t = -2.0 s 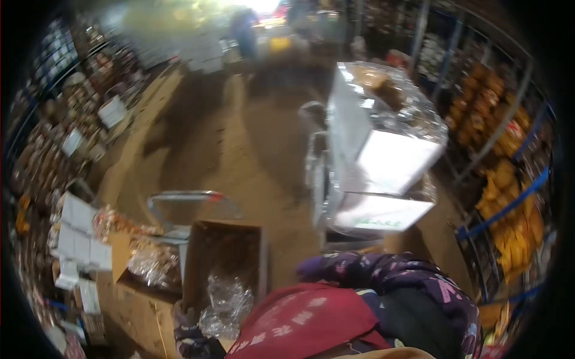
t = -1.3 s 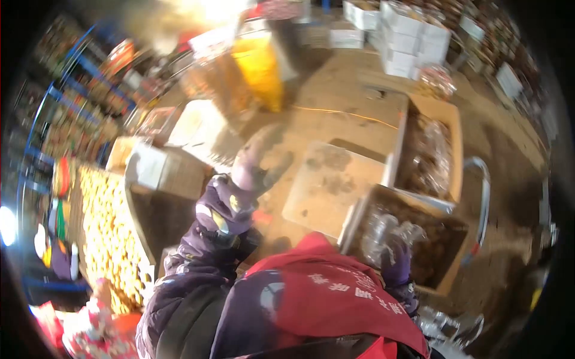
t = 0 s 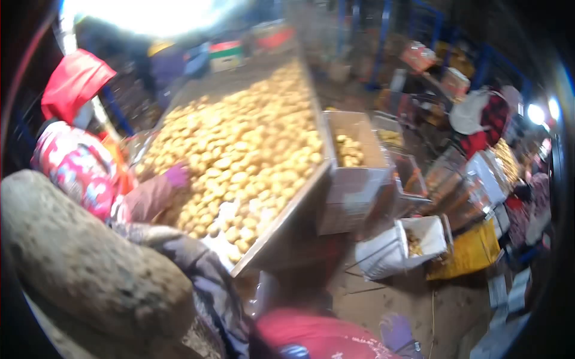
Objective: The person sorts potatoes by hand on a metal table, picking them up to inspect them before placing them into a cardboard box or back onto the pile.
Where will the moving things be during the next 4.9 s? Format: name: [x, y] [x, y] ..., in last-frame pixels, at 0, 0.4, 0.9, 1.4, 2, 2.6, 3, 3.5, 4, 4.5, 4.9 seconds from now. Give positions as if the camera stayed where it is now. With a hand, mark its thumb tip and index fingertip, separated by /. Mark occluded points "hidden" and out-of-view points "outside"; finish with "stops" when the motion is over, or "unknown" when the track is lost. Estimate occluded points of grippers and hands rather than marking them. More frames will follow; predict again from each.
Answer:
large blemished potato: hidden hidden hidden hidden [267, 130] [258, 179] [263, 176] [258, 173] [254, 172] [250, 164] [246, 170]
left hand: [232, 237]/[219, 186] [272, 186]/[244, 131] [198, 170]/[188, 153] [248, 220]/[250, 218] [252, 172]/[250, 174] [256, 175]/[257, 177] [250, 168]/[262, 166] [266, 171]/[251, 164] [263, 169]/[251, 165] [258, 164]/[257, 161] [251, 170]/[250, 170]
right hand: [380, 326]/[383, 324] [396, 267]/[396, 262] [344, 215]/[342, 209] [295, 157]/[295, 155] [268, 133]/[268, 127] [260, 182]/[256, 172] [259, 171]/[256, 171] [258, 171]/[259, 173] [256, 169]/[257, 170] [253, 157]/[254, 161] [252, 161]/[242, 160]

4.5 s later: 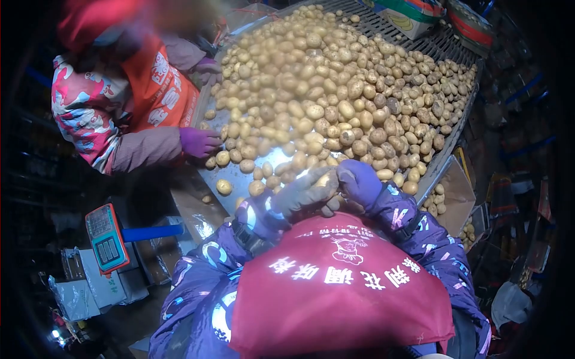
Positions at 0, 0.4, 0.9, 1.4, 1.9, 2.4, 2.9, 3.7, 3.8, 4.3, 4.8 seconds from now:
large blemished potato: [323, 180] [315, 175] [318, 200] [320, 200] [318, 199] [318, 190] [318, 179] [318, 180] [316, 178] [319, 189] [318, 186]
left hand: [331, 194]/[339, 175] [323, 178]/[325, 168] [316, 175]/[325, 186] [312, 192]/[318, 188] [317, 188]/[323, 187] [323, 179]/[327, 179] [324, 189]/[323, 163] [315, 178]/[328, 160] [312, 170]/[327, 161] [322, 178]/[326, 168] [314, 169]/[325, 176]
right hand: [333, 182]/[332, 182] [329, 181]/[320, 165] [319, 202]/[324, 195] [322, 206]/[323, 197] [323, 196]/[319, 190] [317, 194]/[317, 191] [327, 178]/[324, 173] [337, 175]/[329, 170] [336, 177]/[329, 173] [323, 193]/[328, 189] [327, 186]/[326, 175]

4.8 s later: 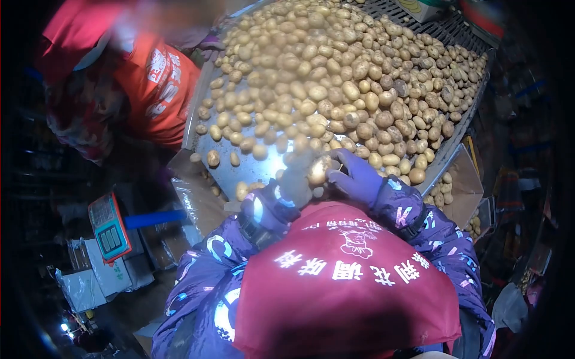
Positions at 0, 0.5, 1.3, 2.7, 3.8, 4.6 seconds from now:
left hand: [315, 153]/[328, 160] [314, 155]/[332, 159] [327, 173]/[326, 161] [318, 152]/[330, 157] [307, 152]/[319, 162] [330, 188]/[332, 166]
right hand: [330, 171]/[329, 159] [332, 180]/[326, 155] [315, 186]/[312, 167] [321, 172]/[323, 166] [323, 169]/[317, 149] [332, 165]/[331, 160]

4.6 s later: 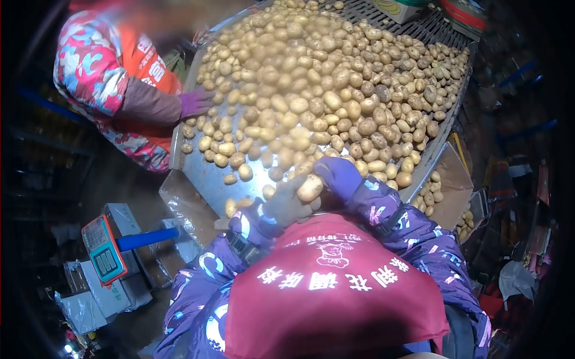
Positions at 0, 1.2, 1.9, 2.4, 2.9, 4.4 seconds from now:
large blemished potato: [310, 188] [322, 146] [315, 184] [318, 186] [312, 182] hidden
left hand: [315, 200]/[316, 178] [307, 138]/[324, 136] [306, 164]/[314, 167] [314, 164]/[333, 175] [318, 188]/[311, 162] [295, 183]/[297, 177]
right hand: [316, 177]/[315, 172] [318, 162]/[320, 126] [306, 198]/[304, 189] [343, 136]/[345, 129] [301, 192]/[298, 181] [326, 108]/[327, 95]

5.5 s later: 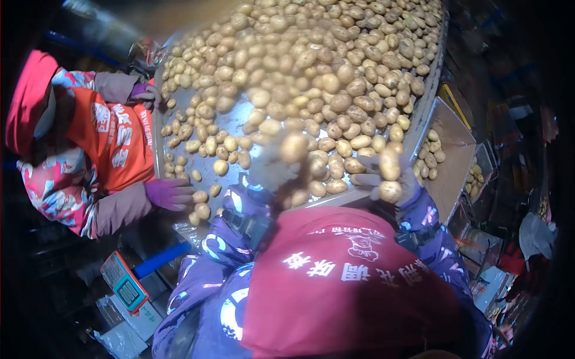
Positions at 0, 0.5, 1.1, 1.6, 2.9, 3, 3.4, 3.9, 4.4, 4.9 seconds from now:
round tan potato: [293, 148] [349, 172] hidden hidden hidden hidden hidden hidden hidden hidden
oval yellow potato: hidden hidden hidden hidden [254, 174] [255, 190] [280, 182] [319, 178] hidden hidden
left hand: [298, 155]/[292, 129] [347, 163]/[349, 151] [282, 195]/[285, 182] [257, 204]/[245, 191] [237, 190]/[246, 188] [240, 183]/[253, 184] [270, 191]/[274, 179] [246, 172]/[238, 158] [266, 162]/[263, 149] [277, 199]/[268, 178]
right hand: [387, 172]/[370, 155] [383, 173]/[357, 165] [435, 173]/[433, 161] [306, 150]/[299, 144] [260, 188]/[245, 162] [260, 198]/[247, 175] [278, 170]/[277, 154] [319, 184]/[314, 166] [369, 169]/[366, 161] [319, 183]/[319, 175]

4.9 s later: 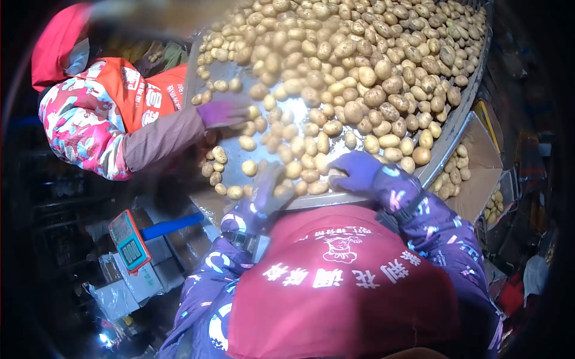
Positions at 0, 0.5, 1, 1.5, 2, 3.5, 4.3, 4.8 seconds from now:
pair of large potatoes: hidden hidden hidden [365, 81] [393, 99] [384, 154] hidden hidden
round brown potato: hidden hidden hidden hidden hidden hidden [421, 155] [451, 168]
left hand: [290, 190]/[284, 166] [307, 180]/[298, 155] [314, 97]/[312, 88] [315, 107]/[315, 106] [334, 61]/[334, 53] [359, 143]/[356, 125] [363, 145]/[365, 137] [294, 148]/[293, 152]
right hand: [335, 181]/[338, 173] [335, 161]/[330, 145] [356, 121]/[359, 107] [368, 91]/[369, 66] [410, 81]/[383, 76] [394, 131]/[367, 129] [417, 162]/[423, 144] [449, 170]/[450, 156]

